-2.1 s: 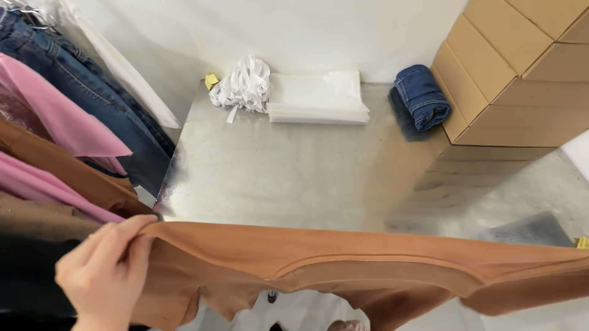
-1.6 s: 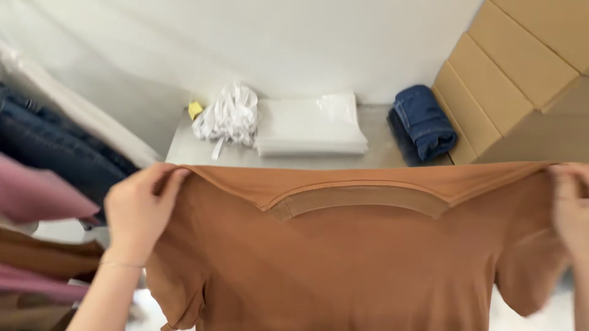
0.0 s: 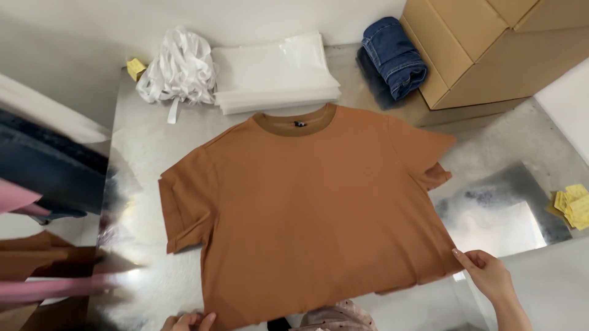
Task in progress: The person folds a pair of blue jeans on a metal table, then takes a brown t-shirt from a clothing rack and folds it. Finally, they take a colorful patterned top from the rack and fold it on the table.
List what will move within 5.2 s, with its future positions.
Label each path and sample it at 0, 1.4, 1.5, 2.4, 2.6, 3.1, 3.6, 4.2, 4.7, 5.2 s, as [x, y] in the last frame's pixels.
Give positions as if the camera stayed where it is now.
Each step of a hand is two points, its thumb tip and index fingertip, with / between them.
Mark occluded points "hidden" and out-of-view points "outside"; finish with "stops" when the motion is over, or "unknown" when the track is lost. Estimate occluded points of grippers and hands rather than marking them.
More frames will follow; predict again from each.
brown t-shirt: [313, 216] [315, 205] [317, 203] [325, 192] [323, 193] [317, 194] [317, 194] [322, 216] [321, 209] [327, 198]
left hand: [212, 316]/[202, 322] [168, 218]/[153, 228] [165, 223]/[160, 231] [272, 198]/[267, 195] [259, 184]/[246, 166] [254, 177]/[235, 156] [253, 197]/[235, 177] [261, 216]/[251, 205] [243, 187]/[232, 168] [296, 167]/[292, 158]
right hand: [454, 252]/[459, 266] [346, 185]/[350, 173] [346, 186]/[351, 173] [346, 187]/[350, 175] [347, 189]/[350, 177] [262, 204]/[254, 184] [307, 197]/[312, 174] [430, 184]/[438, 182] [456, 197]/[477, 212] [438, 156]/[458, 167]

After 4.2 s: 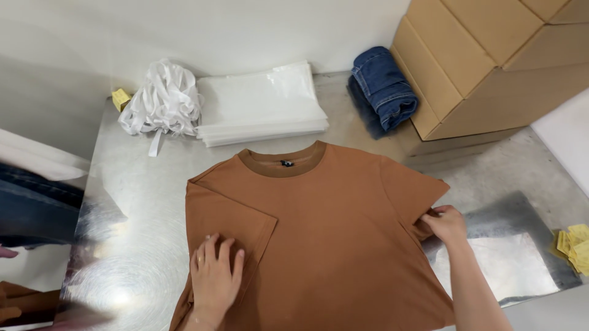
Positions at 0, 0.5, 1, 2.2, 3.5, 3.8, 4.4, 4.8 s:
brown t-shirt: [308, 248] [307, 242] [308, 237] [295, 237] [295, 234] [295, 234] [302, 229] [307, 231]
left hand: [240, 254]/[231, 241] [224, 220]/[213, 199] [276, 202]/[273, 192] [355, 239]/[349, 212] [354, 241]/[346, 210] [353, 240]/[345, 208] [198, 201]/[181, 192] [213, 179]/[204, 175]
right hand: [422, 215]/[431, 212] [450, 230]/[472, 248] [426, 191]/[448, 204] [360, 200]/[357, 180] [366, 169]/[372, 152] [352, 224]/[355, 199] [382, 168]/[390, 167] [375, 155]/[383, 150]

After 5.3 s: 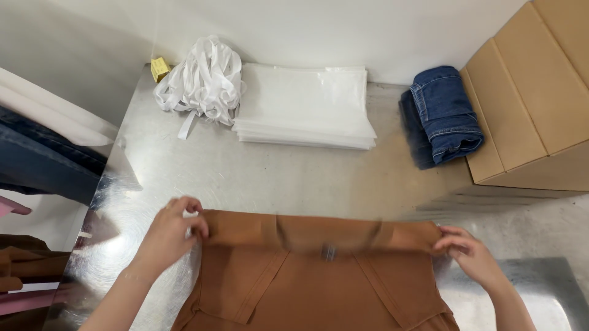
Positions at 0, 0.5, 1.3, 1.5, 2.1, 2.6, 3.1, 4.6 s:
brown t-shirt: [318, 280] [319, 273] [317, 306] [318, 320] outside [319, 307] [319, 304] [320, 312]
left hand: [194, 235]/[202, 238] [226, 229]/[230, 222] [204, 270]/[218, 265] [212, 306]/[209, 299] outside [215, 280]/[225, 259] [228, 296]/[219, 284] [222, 301]/[226, 272]
right hand: [451, 250]/[435, 251] [411, 238]/[408, 230] [434, 282]/[425, 277] [416, 314]/[426, 315] outside [414, 278]/[408, 258] [406, 304]/[416, 291] [413, 307]/[414, 271]

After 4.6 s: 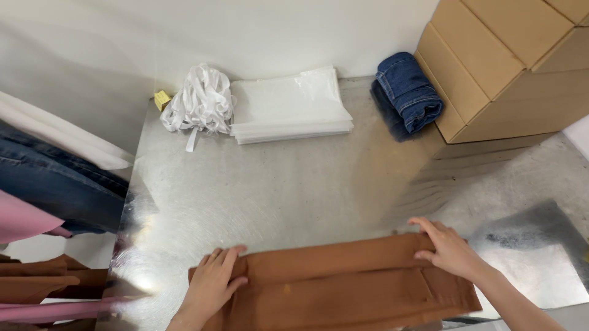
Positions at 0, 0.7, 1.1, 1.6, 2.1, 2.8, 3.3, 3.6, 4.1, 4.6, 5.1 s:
brown t-shirt: [333, 279] [327, 276] [325, 267] [325, 258] [322, 268] [379, 246] [389, 185] [391, 167] [383, 113] [384, 98] [384, 98]
left hand: [244, 278]/[243, 252] [253, 289]/[241, 262] [250, 300]/[249, 284] [268, 300]/[240, 293] [285, 252]/[292, 259] [359, 277]/[335, 255] [385, 222]/[361, 223] [398, 197]/[375, 207] unknown
right hand: [414, 257]/[409, 225] [406, 255]/[402, 228] [421, 264]/[412, 248] [409, 234]/[402, 225] [338, 269]/[317, 263] [394, 252]/[385, 254] [378, 229]/[396, 211] [382, 233]/[397, 198] [385, 161]/[398, 135] [387, 152]/[406, 140] [320, 161]/[310, 158]

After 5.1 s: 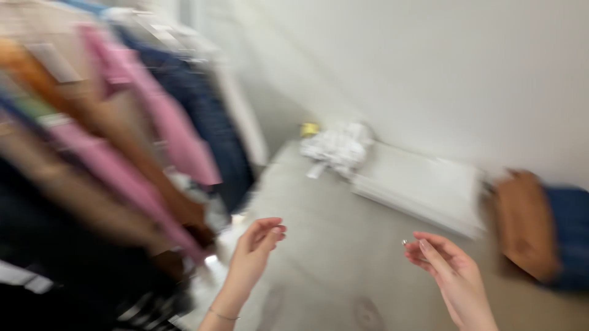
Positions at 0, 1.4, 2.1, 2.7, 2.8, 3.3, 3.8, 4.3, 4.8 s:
left hand: [277, 230]/[281, 224] outside unknown
right hand: [424, 245]/[414, 236] outside outside outside unknown

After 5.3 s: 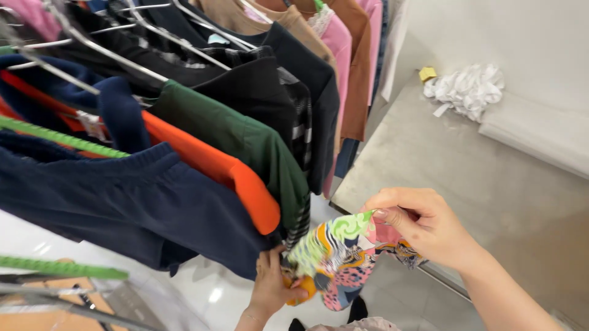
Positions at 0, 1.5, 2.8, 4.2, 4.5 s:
colorful patterned top: [348, 256] [438, 258] [436, 262] [379, 269] [354, 256]
left hand: [306, 295]/[284, 249] [328, 255]/[343, 247] [356, 208]/[362, 192] [448, 234]/[441, 235] [352, 211]/[351, 178]
right hand: [377, 208]/[367, 220] [516, 202]/[508, 200] outside/[588, 300] [378, 263]/[372, 260] [437, 276]/[433, 266]

